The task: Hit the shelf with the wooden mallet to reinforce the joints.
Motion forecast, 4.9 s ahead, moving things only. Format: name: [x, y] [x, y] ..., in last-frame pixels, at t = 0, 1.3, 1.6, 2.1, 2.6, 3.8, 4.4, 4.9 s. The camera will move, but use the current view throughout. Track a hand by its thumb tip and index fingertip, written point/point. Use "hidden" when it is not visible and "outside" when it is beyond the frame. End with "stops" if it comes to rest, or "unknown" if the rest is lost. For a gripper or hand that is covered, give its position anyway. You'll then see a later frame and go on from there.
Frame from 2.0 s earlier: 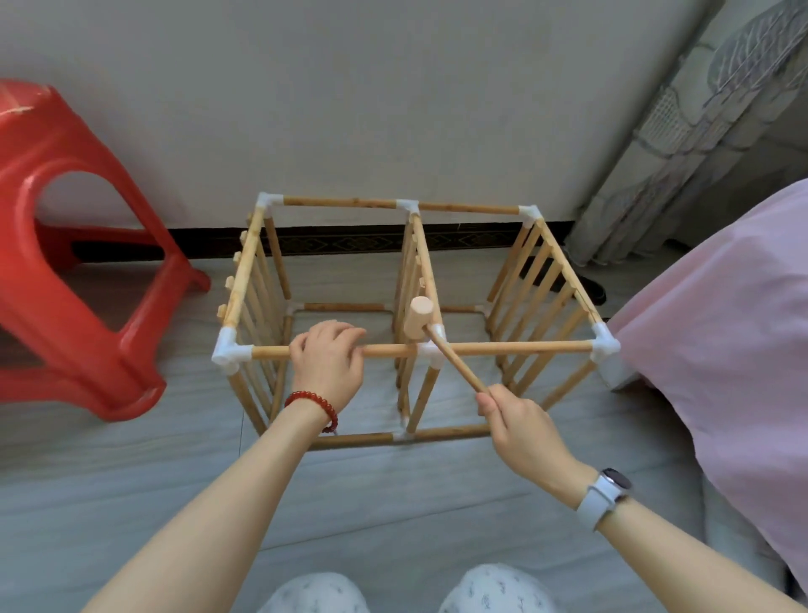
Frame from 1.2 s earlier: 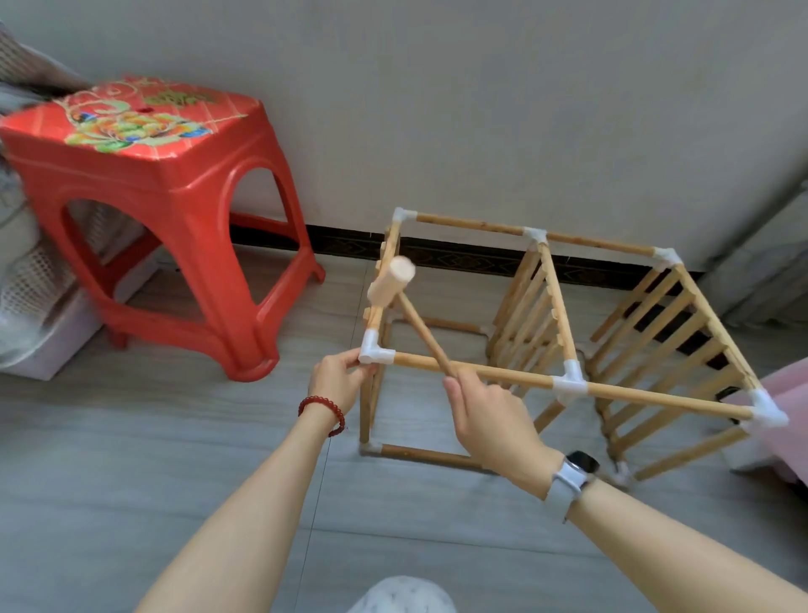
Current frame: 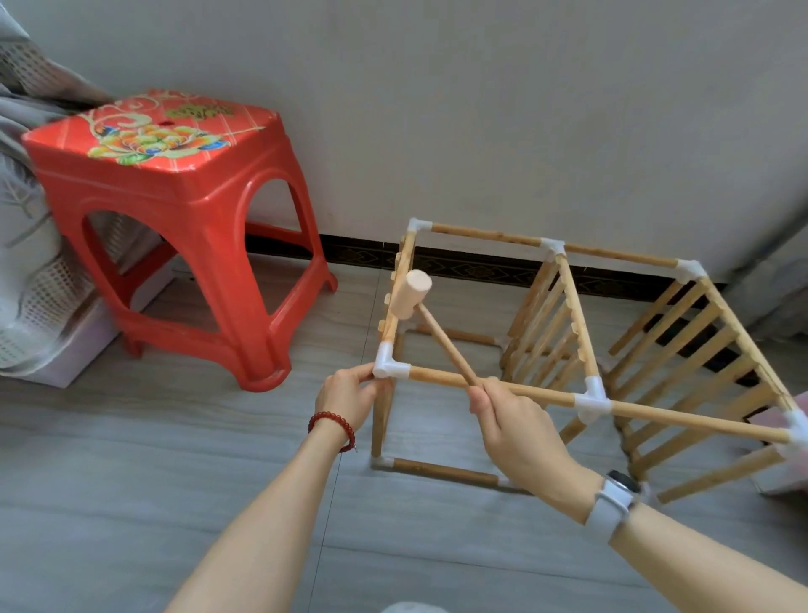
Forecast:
wooden mallet: [432, 324] [464, 207] [440, 261] [439, 261] [447, 266] [593, 84] outside outside
wooden slatted shelf: [553, 354] [573, 365] [573, 367] [573, 368] [572, 373] [565, 343] [581, 313] [602, 290]
left hand: [386, 375]/[388, 364] [423, 302]/[414, 267] [424, 304]/[415, 270] [424, 303]/[414, 269] [424, 297]/[414, 268] [513, 175]/[516, 184] [723, 236]/[710, 199] [759, 219]/[726, 184]
right hand: [468, 386]/[472, 403] [471, 264]/[472, 273] [466, 273]/[470, 287] [466, 274]/[472, 286] [468, 288]/[474, 303] [577, 160]/[562, 181] outside/[783, 233] outside

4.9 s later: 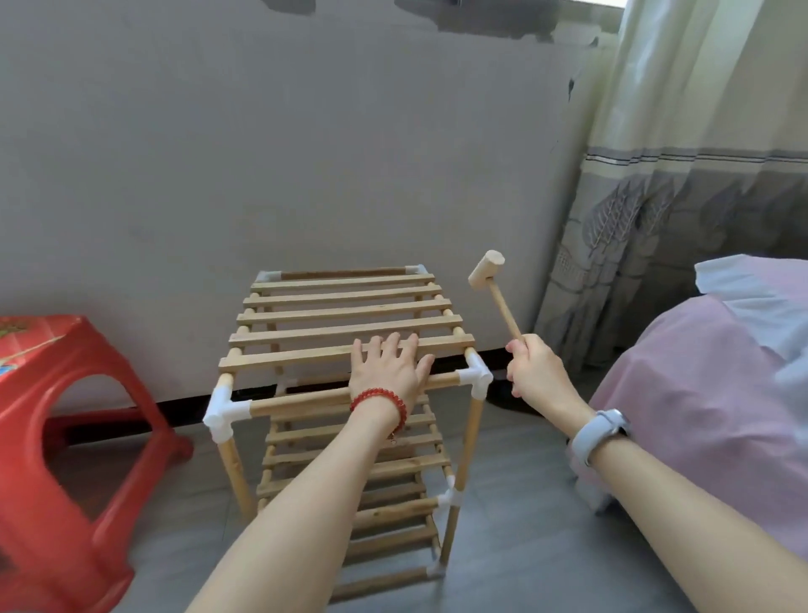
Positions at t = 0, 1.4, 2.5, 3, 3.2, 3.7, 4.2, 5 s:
wooden mallet: [497, 296] [515, 330] [513, 361] [490, 383] [408, 340] [216, 414] [259, 276] [418, 316]
wooden slatted shelf: [353, 423] [348, 440] [348, 441] [345, 445] [345, 458] [330, 456] [316, 455] [322, 451]
left hand: [425, 352]/[412, 327] [418, 383]/[420, 361] [419, 385]/[421, 362] [417, 389]/[417, 357] [327, 382]/[325, 348] [231, 419]/[243, 412] [229, 415]/[236, 403] [221, 417]/[227, 409]
right hand: [515, 339]/[503, 349] [552, 390]/[545, 398] [548, 406]/[543, 418] [524, 431]/[526, 445] [443, 402]/[438, 417] [273, 453]/[284, 456] [278, 391]/[277, 400] [458, 361]/[450, 381]

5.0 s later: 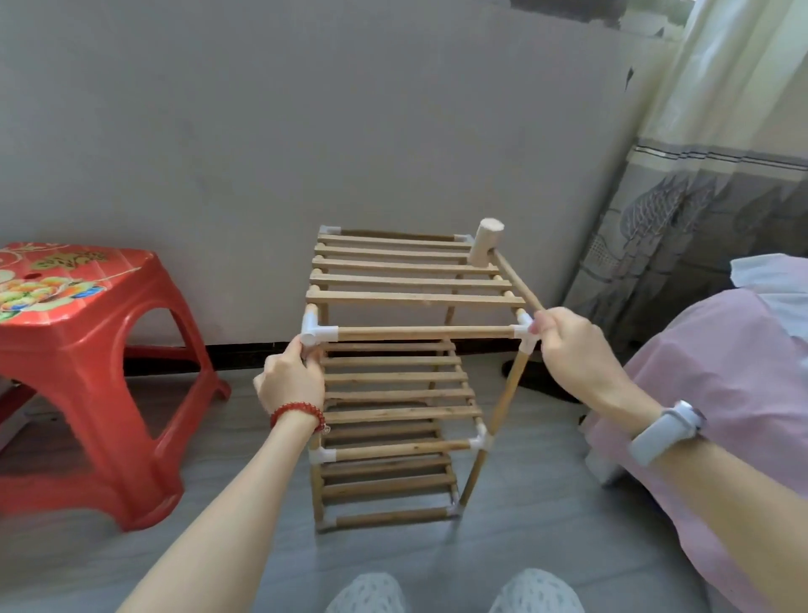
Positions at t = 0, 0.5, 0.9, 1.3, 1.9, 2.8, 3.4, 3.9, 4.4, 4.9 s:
wooden mallet: [504, 267] [589, 292] [434, 285] [470, 288] [589, 278] [462, 290] [610, 317] [692, 275] [648, 323] [614, 353]
wooden slatted shelf: [401, 379] [406, 381] [448, 396] [451, 389] [479, 395] [458, 383] [456, 372] [455, 381] stops
left hand: [307, 345]/[308, 341] [317, 351]/[313, 348] [426, 390]/[425, 389] [387, 334]/[414, 292] [492, 348]/[505, 324] [485, 368]/[468, 360] [546, 340]/[535, 332] [502, 330]/[499, 324] [519, 333]/[516, 321] [519, 337]/[516, 325]
right hand: [539, 307]/[525, 327] [590, 356]/[587, 371] [468, 332]/[462, 344] [472, 343]/[472, 356] [608, 330]/[607, 337] [510, 329]/[495, 327] [639, 350]/[628, 364] [694, 356]/[667, 364] [678, 375]/[660, 391] [650, 387]/[640, 410]

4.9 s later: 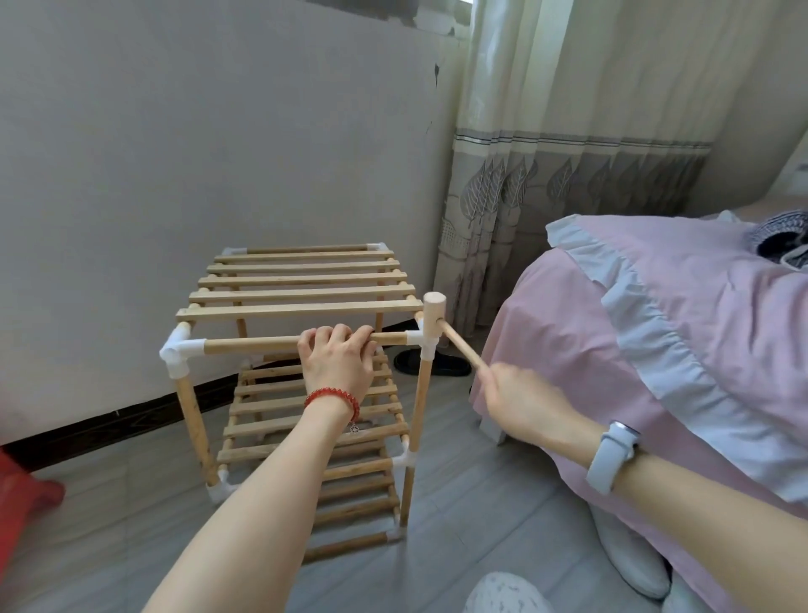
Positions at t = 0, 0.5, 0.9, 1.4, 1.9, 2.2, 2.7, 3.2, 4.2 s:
wooden mallet: [452, 335] [406, 318] [255, 324] [197, 195] [196, 331] [199, 301] [198, 338] [208, 338] [215, 254]
wooden slatted shelf: [316, 401] [317, 407] [307, 408] stops
left hand: [370, 338]/[368, 326] [328, 336]/[329, 313] [183, 364]/[175, 351] [201, 378]/[212, 370] [192, 378]/[206, 368] [195, 378]/[207, 367] [196, 381]/[209, 369] [195, 381]/[202, 366] [194, 392]/[204, 377]
right hand: [486, 359]/[483, 382] [433, 359]/[432, 383] [303, 355]/[299, 377] [246, 269]/[246, 289] [236, 352]/[252, 370] [243, 332]/[255, 352] [239, 355]/[257, 375] [249, 353]/[258, 365] [253, 328]/[259, 344]

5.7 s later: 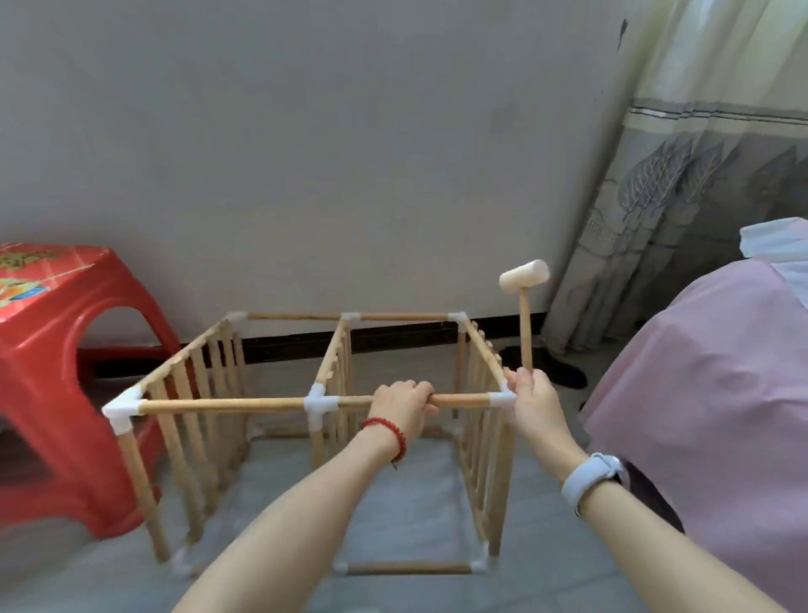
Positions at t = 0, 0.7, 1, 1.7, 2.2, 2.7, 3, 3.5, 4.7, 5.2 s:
wooden mallet: [524, 310] [482, 408] [437, 387] [402, 426] [438, 378] [441, 407] [582, 313] [546, 387] [237, 435] [239, 450]
wooden slatted shelf: [335, 423] [362, 449] [346, 458] [358, 410] [357, 408] [363, 406] [372, 398] [384, 396] [343, 406] [335, 409]
left hand: [436, 395]/[431, 387] [405, 470]/[411, 451] [325, 487]/[324, 497] [352, 426]/[357, 435] [354, 425]/[358, 433] [367, 423]/[365, 409] [438, 421]/[433, 397] [443, 428]/[435, 398] [226, 475]/[230, 463] [225, 477]/[231, 467]
right hand: [523, 366]/[506, 377] [497, 461]/[487, 482] [453, 463]/[445, 486] [430, 464]/[426, 481] [436, 449]/[430, 467] [464, 454]/[457, 471] [581, 371]/[572, 382] [564, 421]/[560, 438] [277, 461]/[283, 481] [276, 472]/[286, 496]

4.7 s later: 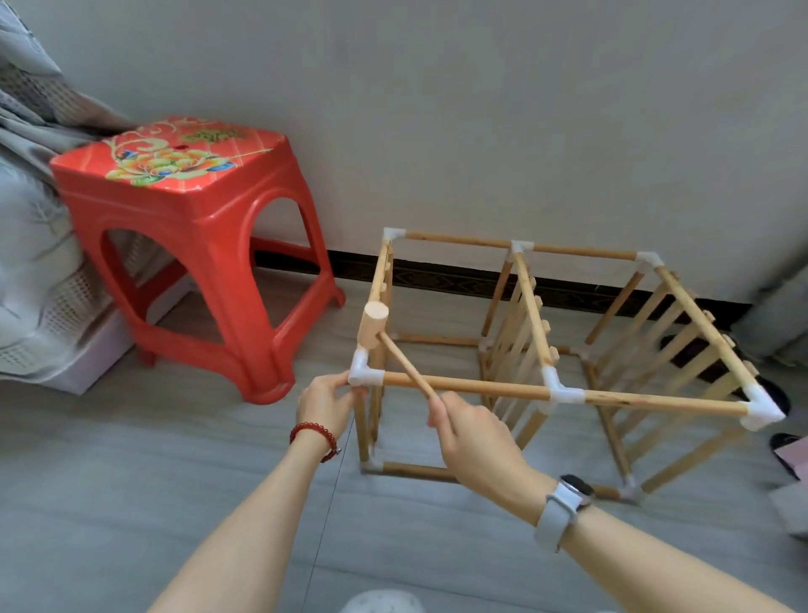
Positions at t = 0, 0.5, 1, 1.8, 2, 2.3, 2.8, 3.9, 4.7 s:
wooden mallet: [394, 350] [392, 366] [419, 152] [406, 226] [403, 194] [413, 213] [536, 233] [709, 235] [672, 261]
wooden slatted shelf: [524, 354] [511, 354] [508, 328] [510, 319] [509, 317] [512, 318] [525, 338] [537, 325] [536, 331]
left hand: [364, 384]/[369, 374] [363, 385]/[368, 377] [357, 266]/[352, 244] [398, 286]/[383, 256] [397, 289]/[382, 256] [400, 289]/[381, 257] [541, 292]/[528, 268] [558, 297]/[537, 260] [559, 299]/[539, 263]
right hand: [433, 392]/[432, 414] [429, 403]/[433, 431] [454, 184]/[457, 222] [427, 240]/[434, 252] [421, 228]/[424, 237] [435, 234]/[436, 251] [566, 253]/[568, 268] [717, 265]/[712, 284] [689, 286]/[683, 292]

